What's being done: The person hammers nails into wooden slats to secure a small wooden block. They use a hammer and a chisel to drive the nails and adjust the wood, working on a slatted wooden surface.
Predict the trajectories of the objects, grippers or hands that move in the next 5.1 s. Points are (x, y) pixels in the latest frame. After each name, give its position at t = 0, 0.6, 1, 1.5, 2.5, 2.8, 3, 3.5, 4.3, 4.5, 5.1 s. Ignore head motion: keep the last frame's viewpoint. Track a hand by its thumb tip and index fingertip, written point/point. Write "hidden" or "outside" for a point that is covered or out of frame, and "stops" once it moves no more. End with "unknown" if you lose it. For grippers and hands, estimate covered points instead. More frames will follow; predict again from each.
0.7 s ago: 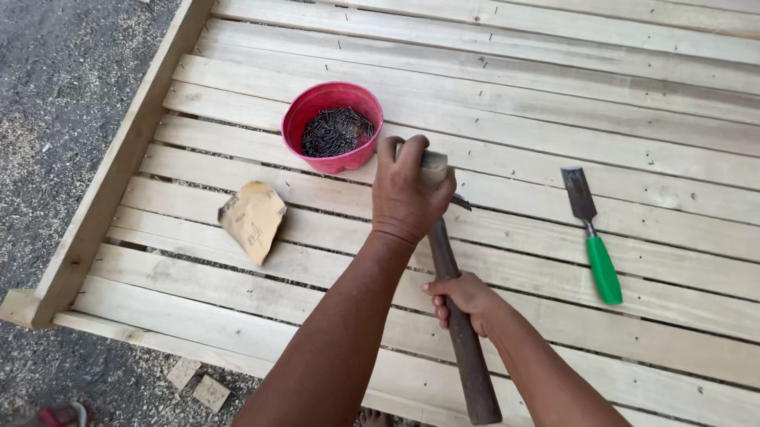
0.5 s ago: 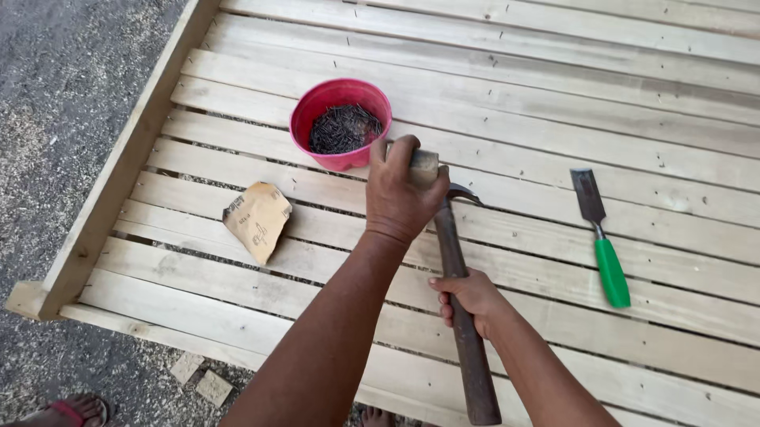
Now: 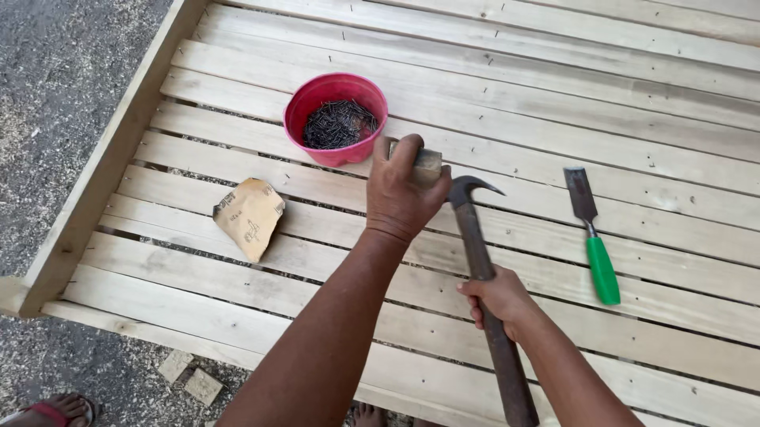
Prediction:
claw hammer with dark handle: (486, 288) (467, 293) (503, 289) (539, 324) (462, 294) (471, 286) (472, 294) (533, 321) (525, 327) (492, 283) (500, 296)
small wooden block: (423, 167) (418, 172) (420, 171) (413, 169) (405, 173) (409, 171) (406, 171) (406, 170) (397, 169) (405, 170) (407, 171)
left hand: (443, 170)/(422, 145) (440, 178)/(415, 150) (443, 176)/(419, 149) (436, 174)/(414, 148) (427, 176)/(406, 152) (430, 176)/(409, 151) (429, 176)/(406, 150) (428, 176)/(406, 150) (417, 172)/(395, 149) (428, 174)/(406, 150) (430, 176)/(409, 151)
right hand: (462, 286)/(474, 288) (441, 289)/(451, 290) (475, 290)/(486, 291) (522, 342)/(531, 328) (431, 282)/(443, 286) (440, 283)/(448, 286) (442, 291)/(452, 294) (515, 337)/(528, 321) (510, 344)/(523, 337) (468, 281)/(477, 288) (479, 308)/(488, 296)

